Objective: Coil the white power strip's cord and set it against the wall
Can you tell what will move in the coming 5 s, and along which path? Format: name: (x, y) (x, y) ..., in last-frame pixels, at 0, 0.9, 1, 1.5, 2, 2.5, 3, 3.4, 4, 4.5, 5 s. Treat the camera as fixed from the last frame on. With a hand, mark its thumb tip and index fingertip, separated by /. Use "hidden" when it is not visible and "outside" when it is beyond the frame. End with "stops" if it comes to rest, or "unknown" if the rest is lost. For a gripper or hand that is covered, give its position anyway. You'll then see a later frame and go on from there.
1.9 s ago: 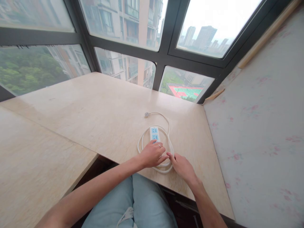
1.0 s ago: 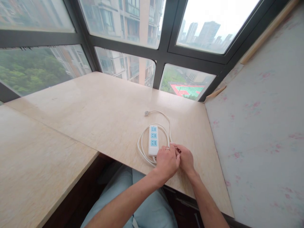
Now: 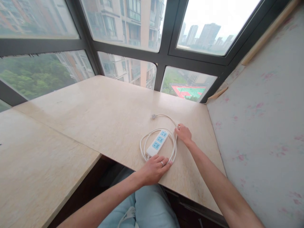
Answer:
white power strip with blue sockets and cord: (158, 143) (150, 134) (149, 133) (148, 132) (147, 130) (148, 131) (154, 135) (153, 136) (154, 137) (160, 143) (165, 144)
left hand: (165, 171)/(172, 163) (132, 146)/(138, 149) (130, 143)/(135, 145) (148, 141)/(150, 130) (166, 155)/(161, 142) (160, 151)/(159, 152) (155, 156)/(147, 160) (149, 150)/(147, 154) (138, 139)/(136, 128) (150, 142)/(152, 130) (158, 148)/(170, 145)
right hand: (177, 128)/(178, 126) (174, 125)/(172, 124) (173, 126)/(170, 124) (172, 130)/(169, 127) (173, 132)/(171, 131) (171, 127)/(170, 127) (164, 130)/(163, 125) (159, 131)/(162, 126) (162, 134)/(163, 127) (176, 142)/(179, 136) (180, 142)/(183, 137)

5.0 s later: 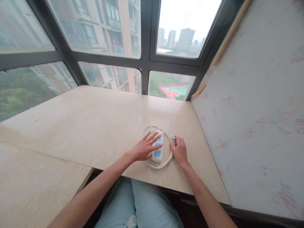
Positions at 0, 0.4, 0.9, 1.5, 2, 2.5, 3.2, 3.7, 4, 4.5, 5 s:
white power strip with blue sockets and cord: (158, 146) (162, 145) (174, 131) (179, 132) (178, 135) (175, 136) (174, 139) (173, 138) (174, 139) (171, 138) (172, 137)
left hand: (151, 151)/(163, 146) (156, 152)/(167, 152) (174, 137)/(176, 131) (177, 138)/(183, 136) (167, 134)/(167, 127) (151, 136)/(146, 133) (145, 131)/(144, 129) (147, 128)/(144, 124) (150, 128)/(148, 121) (150, 144)/(142, 135) (147, 150)/(143, 136)
right hand: (172, 141)/(173, 136) (171, 141)/(172, 134) (173, 141)/(169, 138) (174, 145)/(171, 141) (182, 140)/(185, 135) (164, 146)/(176, 135) (170, 154)/(177, 141) (170, 155)/(177, 142) (171, 154)/(179, 143) (164, 141)/(173, 132) (169, 141)/(174, 133)

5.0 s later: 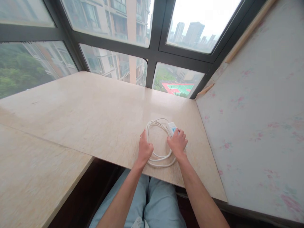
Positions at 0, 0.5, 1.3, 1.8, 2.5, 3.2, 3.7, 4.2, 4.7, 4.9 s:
white power strip with blue sockets and cord: (176, 132) (179, 134) (199, 122) stops
left hand: (148, 143)/(145, 129) (153, 149)/(153, 136) (175, 123)/(178, 115) (178, 118)/(180, 112) (163, 125)/(166, 124) (147, 145)/(150, 144) stops
right hand: (171, 136)/(177, 129) (175, 138)/(180, 130) (194, 122)/(199, 119) (196, 118)/(197, 115) (176, 136)/(173, 132) (174, 145)/(170, 144) stops

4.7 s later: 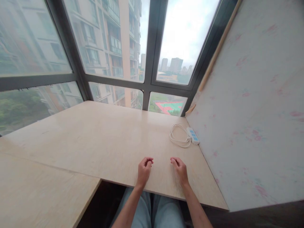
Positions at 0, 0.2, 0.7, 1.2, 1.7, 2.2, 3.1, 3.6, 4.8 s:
left hand: (150, 161)/(153, 161) (150, 161)/(153, 160) (152, 161)/(154, 160) (154, 158)/(156, 157) (154, 154)/(156, 153) (152, 151)/(153, 151) (153, 152)/(155, 152) (153, 151)/(154, 151) (152, 150)/(152, 149)
right hand: (172, 159)/(171, 159) (172, 159)/(170, 160) (171, 160)/(169, 160) (168, 162)/(166, 162) (135, 191)/(134, 189) (130, 195)/(131, 192) (125, 205)/(133, 192) (129, 212)/(130, 198) (130, 200)/(128, 200)

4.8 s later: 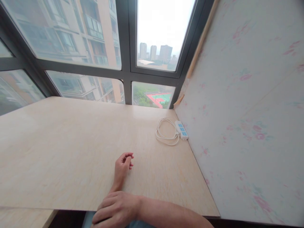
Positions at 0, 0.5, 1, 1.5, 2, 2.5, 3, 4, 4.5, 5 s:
left hand: (130, 157)/(132, 155) (132, 157)/(133, 155) (132, 158)/(134, 156) (133, 160)/(136, 158) (137, 162)/(140, 161) (139, 163)/(141, 164) (139, 166)/(141, 168) (133, 160)/(138, 159) (133, 160)/(137, 159) (132, 159)/(136, 157)
right hand: outside outside/(104, 217) (104, 208)/(107, 203) (105, 215)/(100, 213) (99, 223)/(98, 216) (106, 210)/(102, 215) (120, 186)/(112, 186) (141, 155)/(142, 158) (175, 130)/(179, 129) (174, 135)/(182, 130)

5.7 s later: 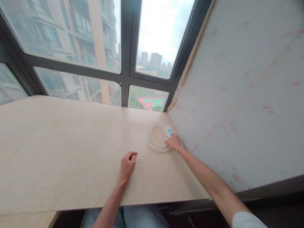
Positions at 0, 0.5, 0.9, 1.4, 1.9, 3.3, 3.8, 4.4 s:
white power strip with blue sockets and cord: (171, 134) (155, 145) (154, 146) (154, 145) (155, 143) (152, 141) (154, 140) (155, 143)
left hand: (135, 156)/(137, 155) (126, 157)/(128, 155) (126, 159)/(129, 158) (126, 158)/(129, 157) (126, 159)/(130, 158) (131, 161)/(126, 151) (112, 136)/(113, 139) (94, 136)/(93, 137)
right hand: (167, 140)/(173, 134) (153, 155)/(157, 145) (152, 156)/(156, 146) (151, 155)/(153, 147) (156, 158)/(158, 153) (205, 144)/(202, 140) (226, 148)/(224, 148) (185, 148)/(185, 149)

